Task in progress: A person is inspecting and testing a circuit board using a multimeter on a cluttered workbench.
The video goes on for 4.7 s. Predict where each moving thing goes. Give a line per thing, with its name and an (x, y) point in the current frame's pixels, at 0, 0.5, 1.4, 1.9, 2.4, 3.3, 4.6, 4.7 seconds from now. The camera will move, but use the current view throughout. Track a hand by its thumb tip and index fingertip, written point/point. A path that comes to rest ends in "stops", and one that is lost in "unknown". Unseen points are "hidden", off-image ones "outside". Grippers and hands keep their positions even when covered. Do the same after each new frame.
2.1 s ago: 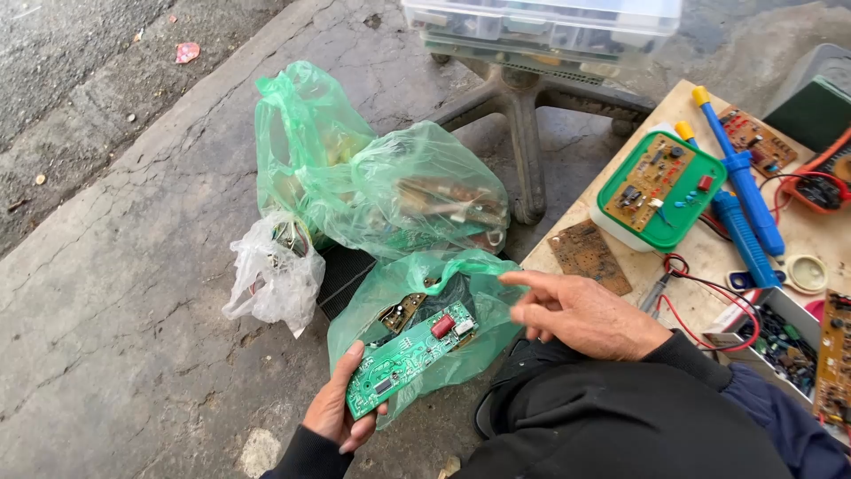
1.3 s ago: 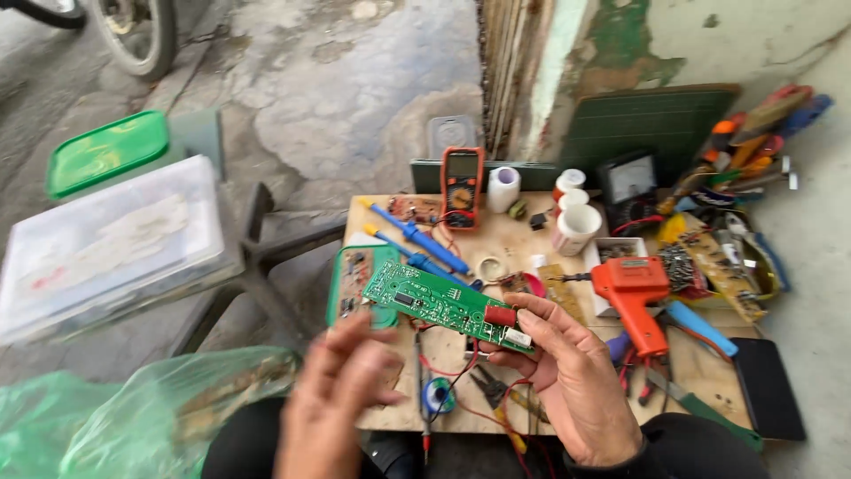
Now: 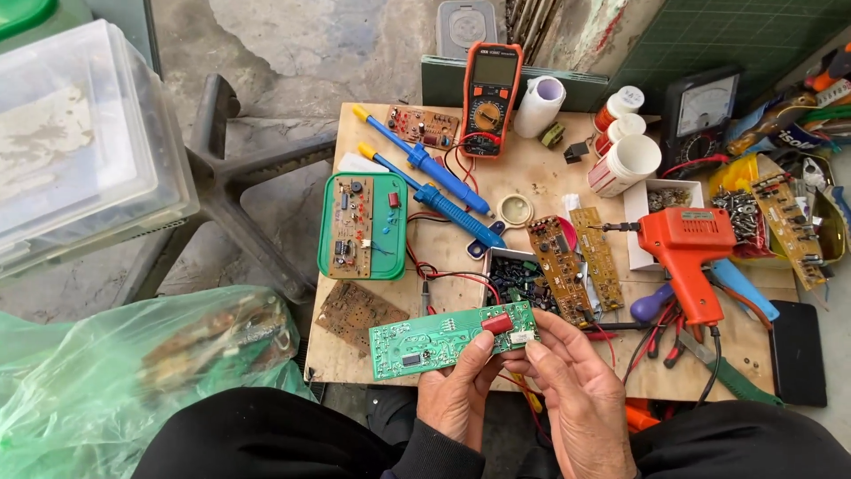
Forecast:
green circuit board with red capacitor: (452, 341) (474, 345) (483, 344) stops
left hand: (487, 336)/(484, 320) (504, 344)/(503, 329) (512, 346)/(511, 333) stops
right hand: (531, 343)/(532, 310) (548, 351)/(551, 323) (549, 354)/(556, 325) (549, 354)/(558, 325) (548, 357)/(558, 326) (552, 355)/(556, 327) stops

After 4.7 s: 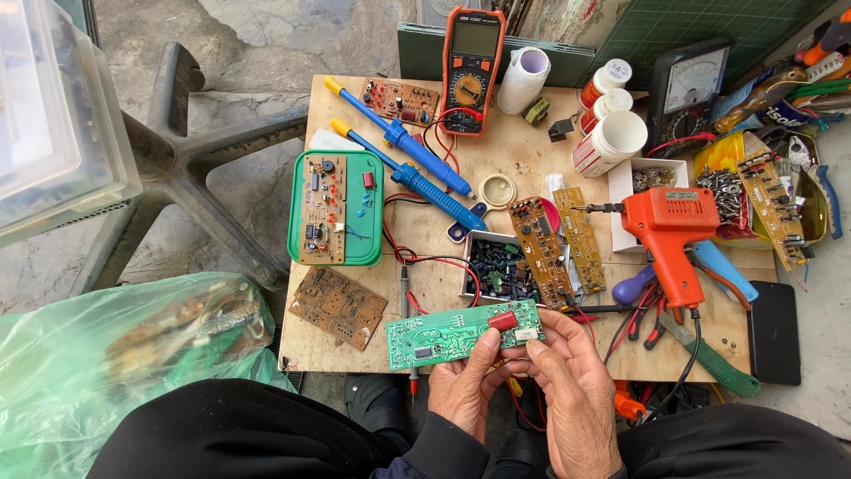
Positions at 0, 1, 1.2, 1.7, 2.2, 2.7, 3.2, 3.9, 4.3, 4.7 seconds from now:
green circuit board with red capacitor: (464, 335) (463, 334) (462, 334) (453, 336) outside hidden hidden hidden hidden hidden
long circuit board with brown top and green underside: (543, 254) (543, 254) (543, 254) (543, 254) (543, 254) (543, 254) (543, 254) (535, 255) (526, 254) (538, 283)
left hand: (494, 334)/(496, 320) (493, 334)/(497, 320) (493, 335)/(494, 319) (495, 334)/(487, 324) outside outside (259, 448)/(268, 435) (574, 323)/(531, 305) (534, 311)/(514, 302) (507, 337)/(507, 316)
right hand: (534, 341)/(534, 315) (544, 342)/(534, 315) (549, 334)/(536, 317) (533, 335)/(529, 315) (551, 356)/(541, 325) (506, 404)/(499, 375) (702, 395)/(670, 372) (840, 384)/(828, 351) (646, 340)/(631, 327) (562, 299)/(548, 291)

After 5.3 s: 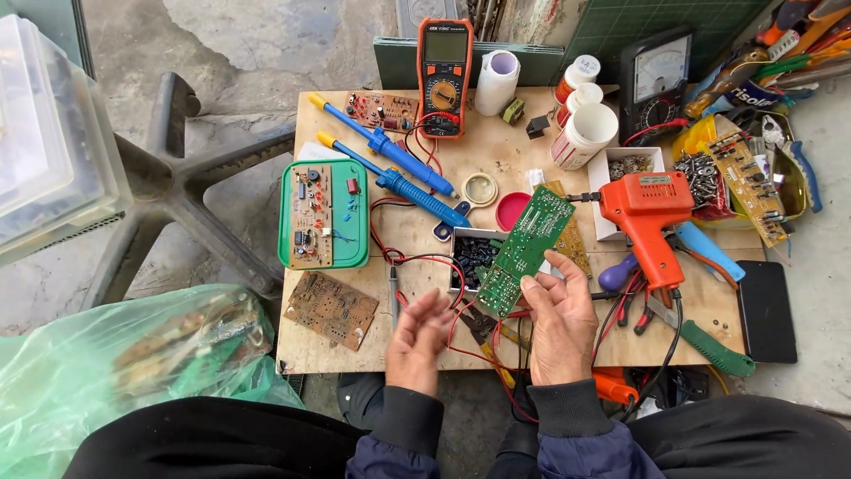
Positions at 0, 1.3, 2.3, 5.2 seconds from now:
long circuit board with brown top and green underside: (525, 250) (526, 256) (528, 256) (499, 236)
left hand: (440, 327)/(438, 294) (474, 317)/(483, 305) (485, 316)/(480, 302) unknown
right hand: (526, 281)/(549, 255) (526, 289)/(546, 262) (526, 291)/(545, 264) (441, 100)/(455, 94)

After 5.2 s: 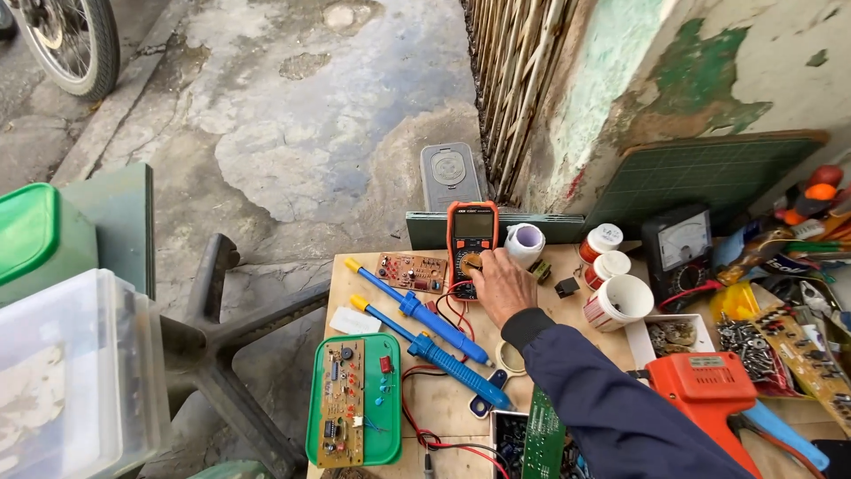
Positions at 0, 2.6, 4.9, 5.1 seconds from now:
right hand: (471, 273)/(484, 265) (480, 270)/(480, 269) (481, 273)/(479, 256) (530, 274)/(525, 247)

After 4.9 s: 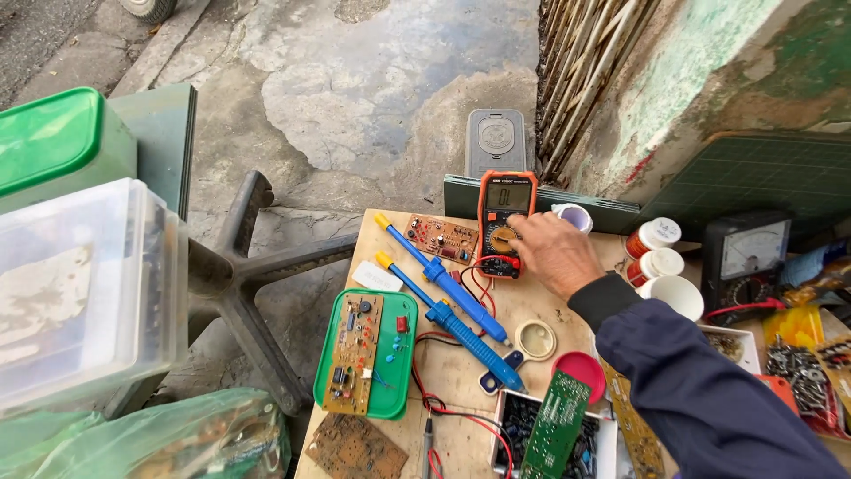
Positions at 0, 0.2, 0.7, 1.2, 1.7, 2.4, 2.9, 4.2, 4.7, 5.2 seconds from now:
grey test probe with black lead: (427, 450) (427, 450) (427, 450) (427, 450) outside outside outside outside outside outside
right hand: (511, 244)/(513, 226) (567, 251)/(566, 221) outside (467, 476)/outside outside outside outside outside outside outside

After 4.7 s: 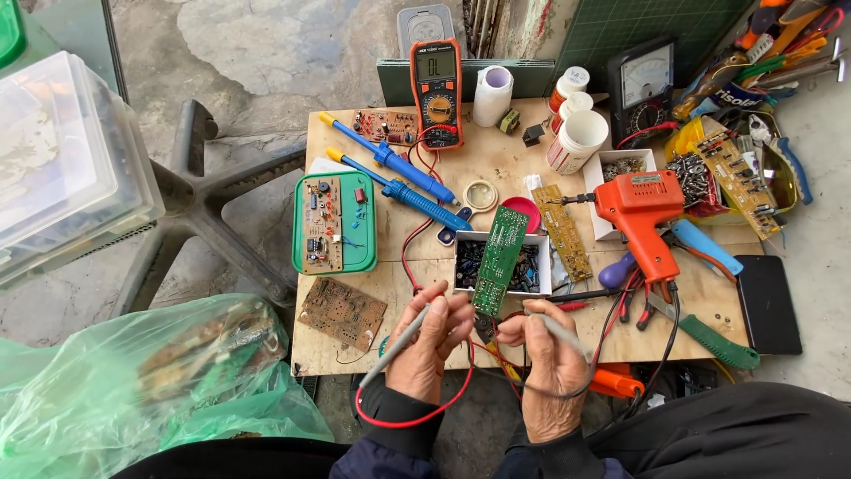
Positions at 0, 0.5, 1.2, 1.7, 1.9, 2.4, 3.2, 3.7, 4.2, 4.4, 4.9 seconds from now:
grey test probe with red lead: (398, 343) (443, 322) (443, 331) (437, 329) (433, 329) (429, 330) (427, 331) (417, 333) stops
grey test probe with black lead: (561, 334) (565, 330) (538, 326) (535, 324) (530, 325) (529, 326) (538, 318) stops
left hand: (441, 303)/(445, 285) (484, 306)/(496, 313) (474, 315)/(477, 310) (469, 310)/(474, 307) (463, 307)/(470, 303) (461, 308)/(469, 305) (459, 309)/(466, 305) (454, 307)/(462, 302) stops
right hand: (537, 320)/(523, 308) (532, 296)/(522, 298) (519, 306)/(513, 292) (517, 307)/(511, 292) (512, 309)/(508, 295) (510, 311)/(507, 297) (502, 298)/(505, 296) stops

